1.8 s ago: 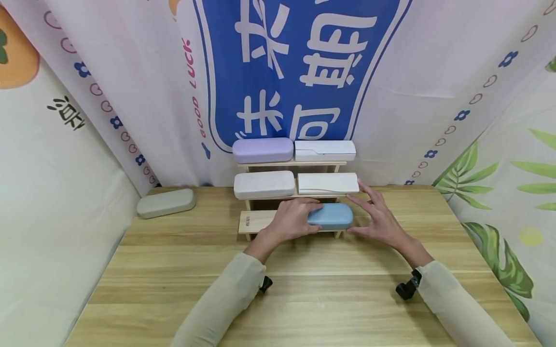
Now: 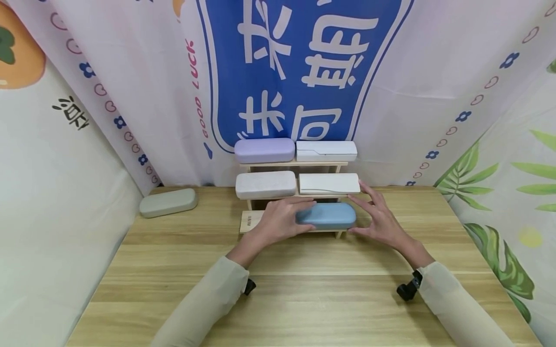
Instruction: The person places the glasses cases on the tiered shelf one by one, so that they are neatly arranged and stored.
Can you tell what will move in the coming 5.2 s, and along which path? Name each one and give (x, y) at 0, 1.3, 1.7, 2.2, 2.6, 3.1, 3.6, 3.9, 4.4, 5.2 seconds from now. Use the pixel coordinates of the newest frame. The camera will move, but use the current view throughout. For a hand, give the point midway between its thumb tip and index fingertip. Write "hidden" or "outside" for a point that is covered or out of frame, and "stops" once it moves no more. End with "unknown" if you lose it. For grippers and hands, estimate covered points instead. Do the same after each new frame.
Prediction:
left hand: (309, 216) (248, 214) (231, 212) (212, 206) (199, 200) (186, 199) (179, 200) (176, 201) (175, 200) (174, 209)

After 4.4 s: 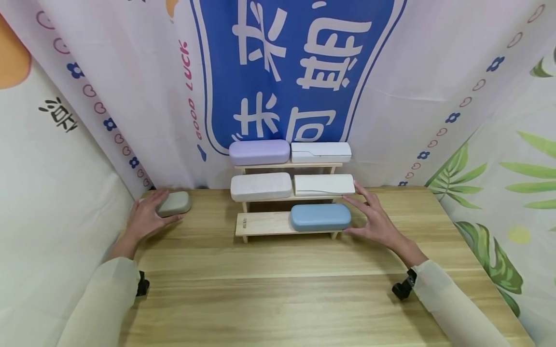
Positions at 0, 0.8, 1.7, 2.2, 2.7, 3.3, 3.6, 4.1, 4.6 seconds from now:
gray-green glasses case: (162, 204) (163, 214) (168, 225) (174, 228) (185, 226) (204, 224) (212, 223) (225, 224) (235, 223)
left hand: (168, 203) (167, 212) (169, 222) (170, 226) (181, 224) (199, 223) (207, 224) (219, 225) (231, 224)

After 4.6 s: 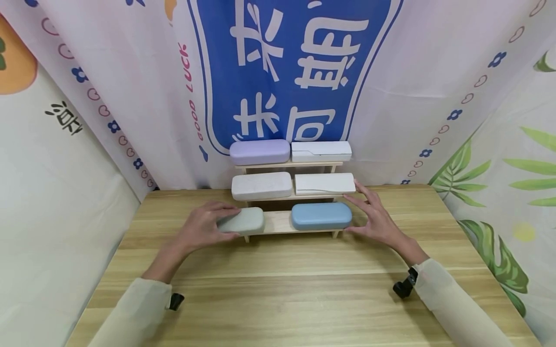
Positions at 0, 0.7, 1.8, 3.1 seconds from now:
gray-green glasses case: (235, 222) (247, 220) (259, 218) (261, 217)
left hand: (232, 223) (244, 222) (257, 219) (260, 220)

